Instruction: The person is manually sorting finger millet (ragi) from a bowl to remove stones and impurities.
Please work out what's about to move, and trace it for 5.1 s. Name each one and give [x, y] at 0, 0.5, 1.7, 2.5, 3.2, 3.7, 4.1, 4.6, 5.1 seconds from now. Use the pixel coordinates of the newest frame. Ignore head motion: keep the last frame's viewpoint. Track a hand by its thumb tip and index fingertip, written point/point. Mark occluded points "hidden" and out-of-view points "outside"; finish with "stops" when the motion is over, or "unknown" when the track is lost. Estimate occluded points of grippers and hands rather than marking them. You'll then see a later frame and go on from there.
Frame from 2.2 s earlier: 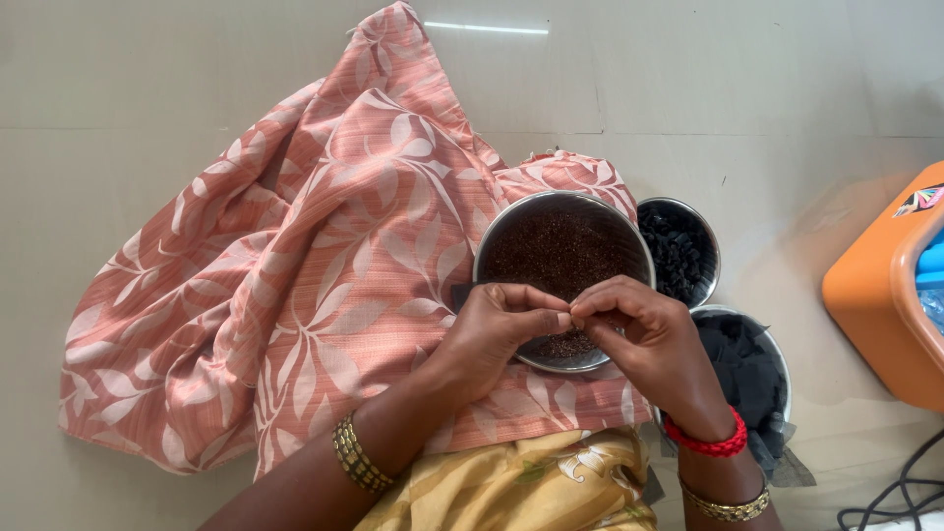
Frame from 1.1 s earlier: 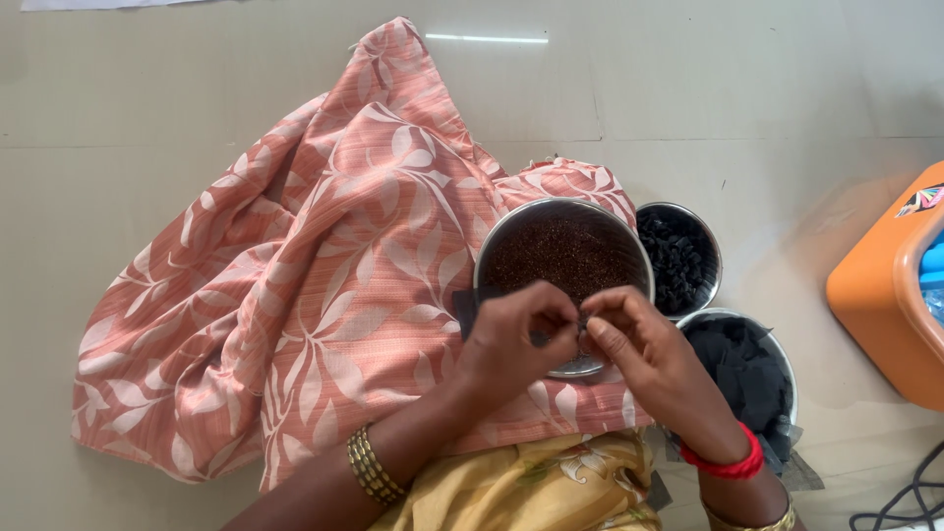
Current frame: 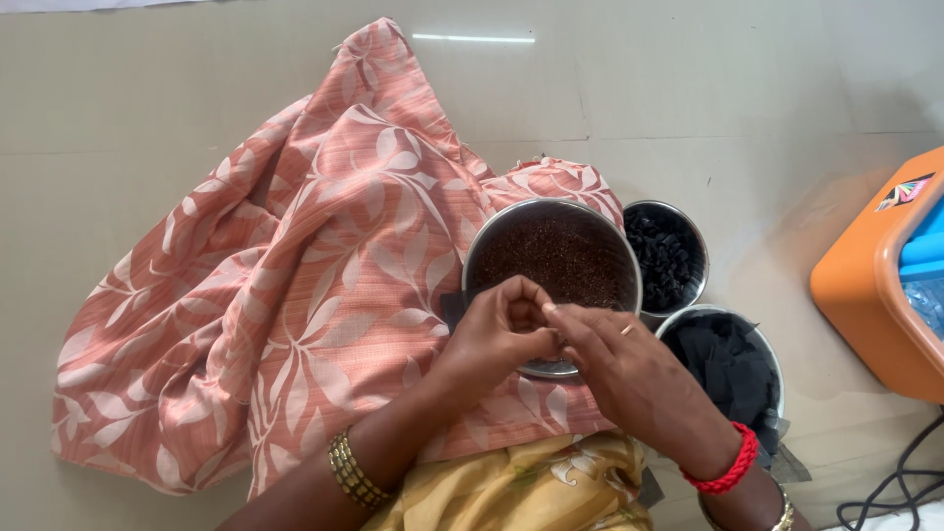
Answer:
small black cloth bundle: [558, 333] [582, 333] hidden hidden hidden hidden hidden hidden hidden
small black cloth piece: [451, 308] [451, 308] hidden [499, 333] [541, 296] [525, 290] [540, 317] [542, 319] [538, 311]
left hand: [558, 336]/[549, 311] [569, 356]/[568, 342] [511, 290]/[522, 268] [497, 276]/[503, 265] [528, 289]/[532, 287] [511, 285]/[518, 277] [533, 308]/[553, 310] [535, 309]/[554, 308] [537, 307]/[551, 301]
right hand: [573, 356]/[553, 302] [589, 339]/[574, 304] [680, 257]/[688, 240] [521, 352]/[512, 336] [571, 292]/[568, 273] [562, 320]/[547, 308] [567, 317]/[557, 305] [574, 321]/[566, 300] [568, 339]/[556, 321]

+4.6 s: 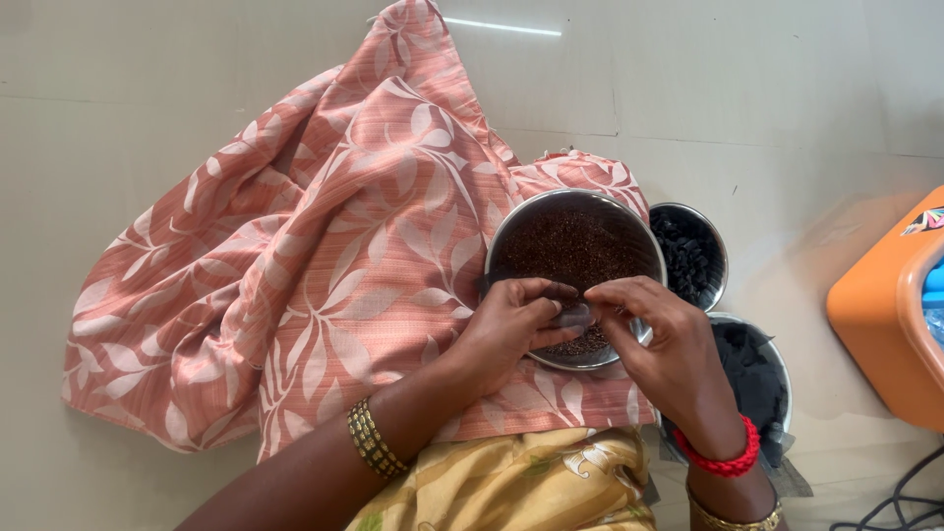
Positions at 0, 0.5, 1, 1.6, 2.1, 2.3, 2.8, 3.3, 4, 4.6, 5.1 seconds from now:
small black cloth piece: [569, 308] [568, 299] [576, 301] [578, 296] [585, 298] [582, 306] [582, 305] [580, 298] [593, 296] stops
left hand: [558, 299]/[577, 299] [560, 296]/[575, 292] [555, 293]/[569, 294] [560, 281]/[577, 293] [565, 300]/[571, 293] [569, 314]/[576, 297] [572, 317]/[576, 297] [577, 308]/[582, 282] [563, 280]/[568, 276] [505, 236]/[503, 222] [576, 288]/[570, 285]
right hand: [602, 313]/[594, 291] [592, 331]/[582, 312] [595, 309]/[590, 305] [598, 297]/[597, 290] [606, 304]/[606, 274] [597, 312]/[588, 297] [589, 319]/[578, 299] [590, 312]/[579, 294] [610, 300]/[603, 294] stops

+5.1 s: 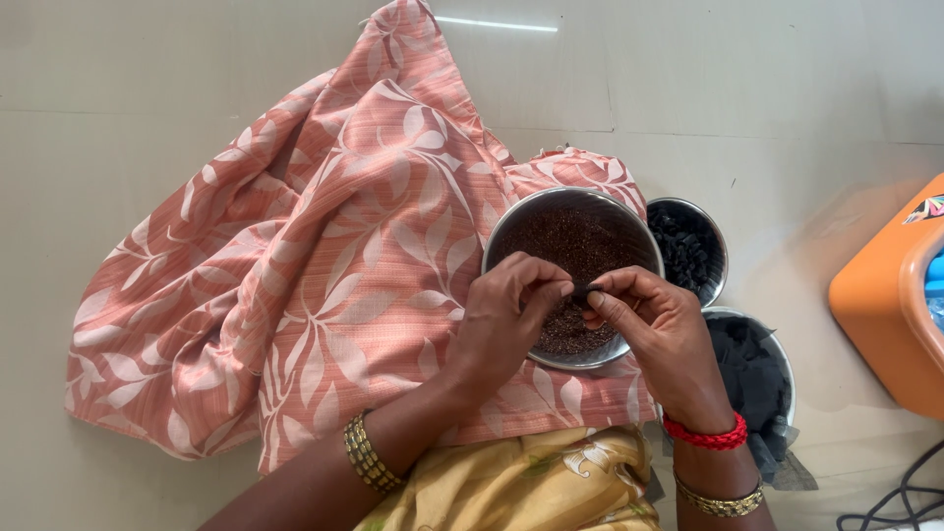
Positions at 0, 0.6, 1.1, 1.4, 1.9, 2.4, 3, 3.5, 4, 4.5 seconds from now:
small black cloth piece: [581, 295] [582, 299] [588, 306] [590, 306] [584, 313] [586, 310] [579, 324] [590, 306] [591, 300] [583, 303]
left hand: [568, 286]/[562, 282] [570, 291]/[584, 292] [574, 310]/[577, 298] [574, 308]/[579, 298] [569, 304]/[577, 301] [569, 307]/[574, 301] [572, 318]/[576, 314] [575, 312]/[583, 304] [576, 313]/[584, 300] [567, 307]/[566, 294]
right hand: [597, 299]/[591, 291] [599, 300]/[591, 295] [600, 309]/[587, 296] [597, 309]/[585, 298] [578, 340]/[571, 298] [583, 338]/[578, 278] [590, 343]/[584, 315] [600, 317]/[597, 301] [603, 308]/[603, 294] [599, 314]/[596, 301]

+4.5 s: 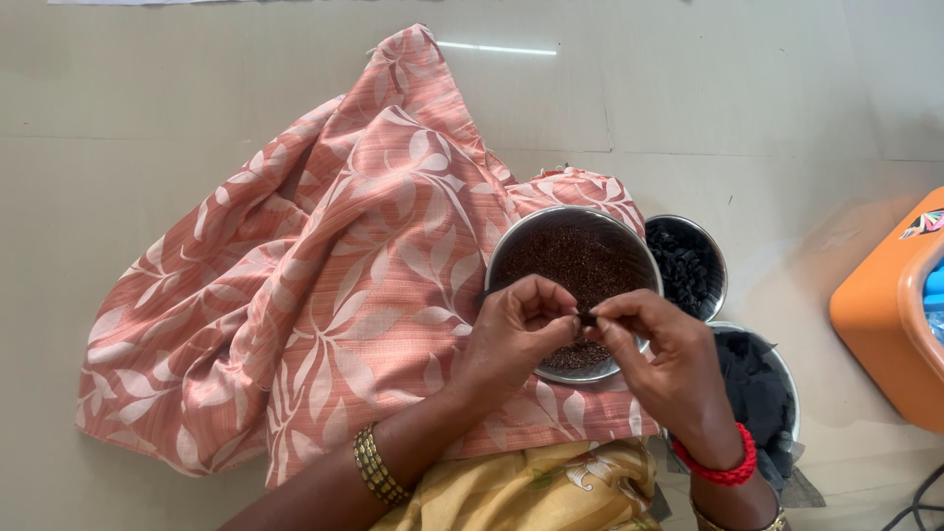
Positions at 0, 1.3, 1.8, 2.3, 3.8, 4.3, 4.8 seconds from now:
small black cloth piece: [587, 317] [595, 325] [598, 325] [602, 335] hidden hidden hidden
small black cloth piece: hidden hidden hidden hidden [508, 311] [504, 313] [563, 282]
left hand: [572, 321]/[571, 308] [589, 340]/[578, 325] [583, 337]/[572, 320] [591, 345]/[581, 341] [494, 255]/[497, 240] [499, 259]/[505, 249] [492, 294]/[504, 252]
right hand: [604, 328]/[600, 315] [605, 342]/[593, 300] [618, 328]/[618, 278] [610, 333]/[597, 308] [637, 272]/[638, 250] [508, 328]/[505, 302] [592, 296]/[587, 276]

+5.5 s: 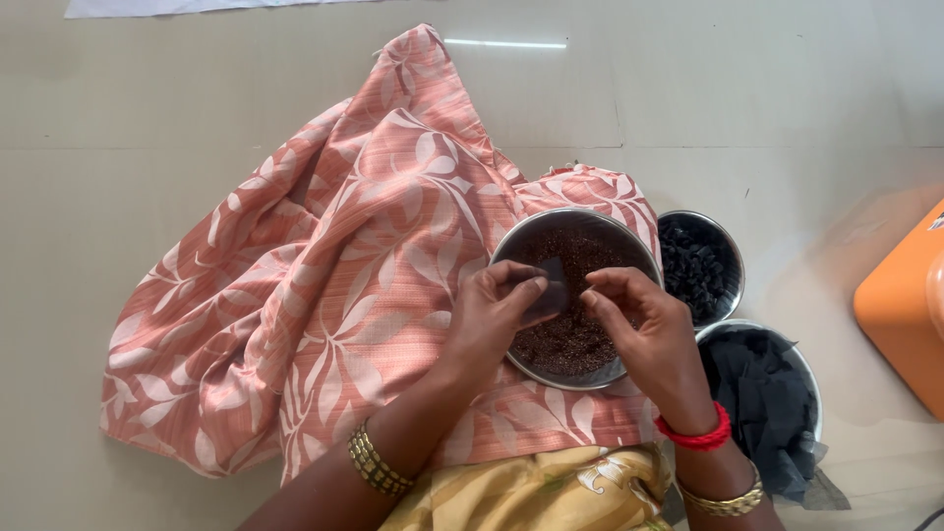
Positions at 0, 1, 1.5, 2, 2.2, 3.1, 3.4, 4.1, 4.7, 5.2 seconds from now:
small black cloth piece: [547, 288] [559, 326] [561, 327] [565, 322] [567, 326] [576, 317] [585, 317] [585, 320] [594, 323] [593, 325]
left hand: [541, 281]/[546, 280] [557, 315]/[574, 312] [557, 318]/[576, 314] [552, 313]/[575, 311] [558, 322]/[578, 318] [584, 335]/[579, 305] [566, 317]/[572, 311] [575, 328]/[579, 308] [584, 334]/[588, 319] [581, 329]/[583, 321]
right hand: [587, 301]/[583, 282] [583, 330]/[569, 310] [583, 330]/[573, 310] [594, 354]/[588, 309] [587, 352]/[577, 326] [602, 327]/[600, 315] [599, 328]/[597, 298] [595, 335]/[586, 317] [605, 328]/[598, 314] [606, 326]/[593, 318]

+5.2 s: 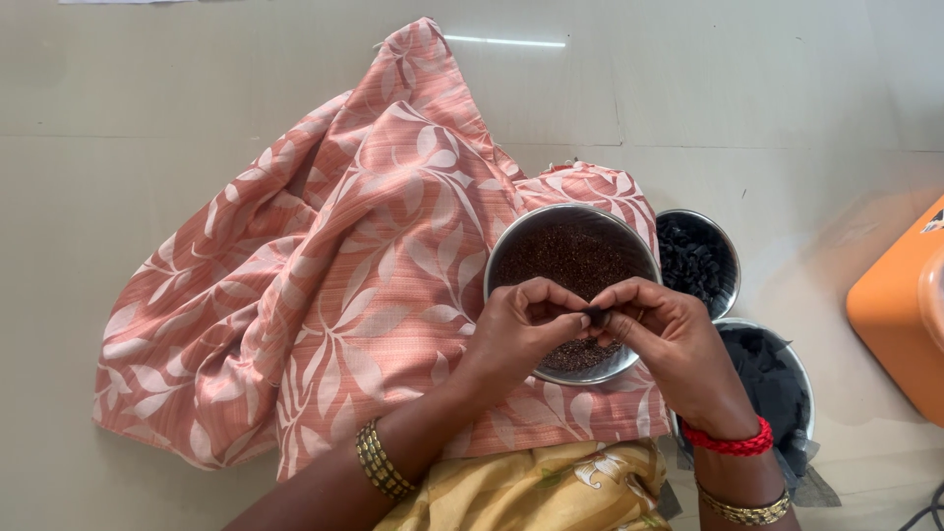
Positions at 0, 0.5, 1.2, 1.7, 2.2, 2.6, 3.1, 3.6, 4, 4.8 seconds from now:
small black cloth piece: [594, 316] [588, 315] [592, 321] [607, 326] [592, 322] [600, 327] [585, 334] [588, 326] [575, 332] [590, 327]
left hand: [582, 320]/[584, 312] [579, 322]/[578, 314] [580, 323]/[573, 307] [597, 342]/[592, 330] [581, 327]/[569, 302] [594, 339]/[588, 325] [584, 339]/[575, 312] [580, 325]/[568, 302] [573, 332]/[564, 306] [581, 330]/[576, 315]
right hand: [607, 317]/[594, 309] [596, 319]/[588, 311] [591, 340]/[588, 294] [619, 314]/[612, 304] [593, 342]/[584, 294] [608, 318]/[598, 300] [609, 354]/[578, 296] [598, 320]/[582, 282] [604, 350]/[569, 304] [597, 331]/[596, 285]

